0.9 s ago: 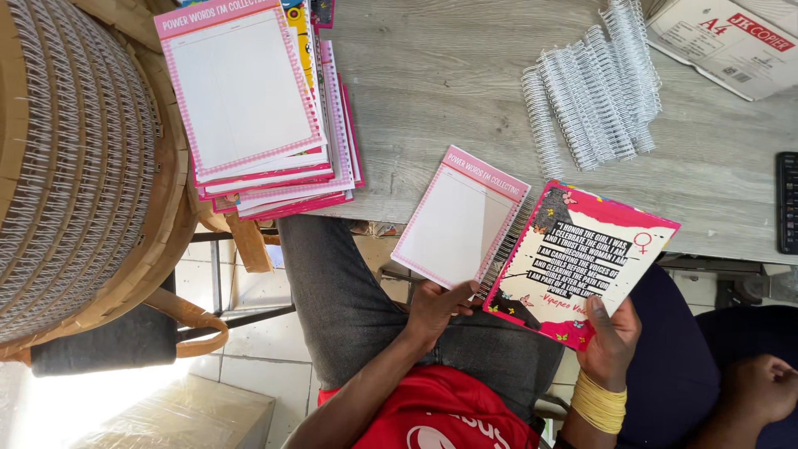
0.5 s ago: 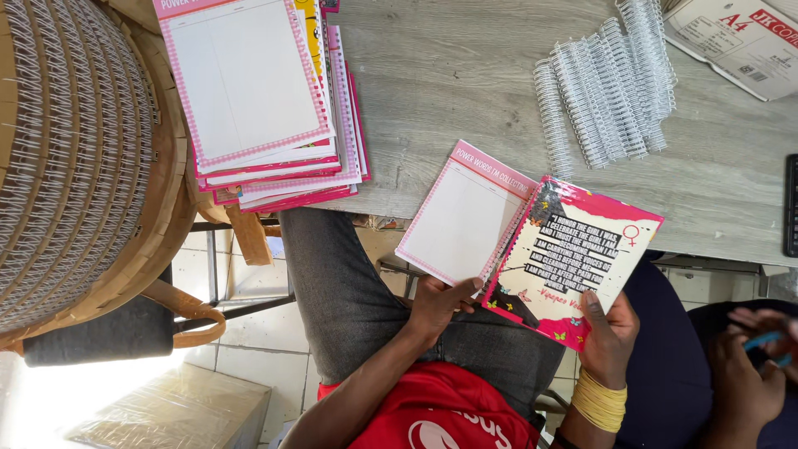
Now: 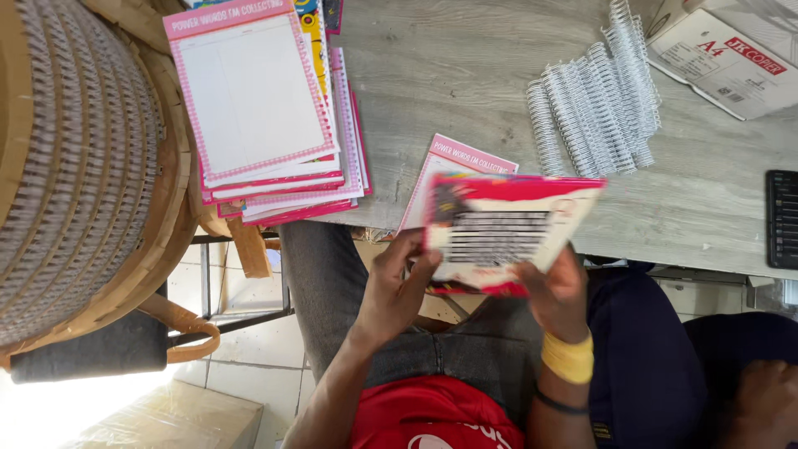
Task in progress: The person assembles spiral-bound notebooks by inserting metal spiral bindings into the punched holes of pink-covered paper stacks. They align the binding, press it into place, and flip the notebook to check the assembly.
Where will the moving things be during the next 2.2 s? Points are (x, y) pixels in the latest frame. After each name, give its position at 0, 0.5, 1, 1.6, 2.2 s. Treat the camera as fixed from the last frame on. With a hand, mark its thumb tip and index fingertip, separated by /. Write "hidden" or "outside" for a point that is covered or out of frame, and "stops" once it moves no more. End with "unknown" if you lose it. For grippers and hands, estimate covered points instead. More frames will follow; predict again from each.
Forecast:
pink and cream notebook cover with quote: (503, 234) (464, 204) (591, 243) (571, 250) (540, 260)
pink-bordered page stack with spiral binding: (451, 187) (451, 187) (462, 206) (459, 210) (437, 226)
left hand: (433, 259)/(437, 237) (421, 242)/(419, 237) (467, 285)/(460, 309) (476, 283)/(477, 294) (458, 297)/(461, 310)
right hand: (523, 274)/(532, 251) (482, 247)/(482, 223) (587, 291)/(607, 254) (575, 286)/(593, 269) (552, 290)/(560, 273)

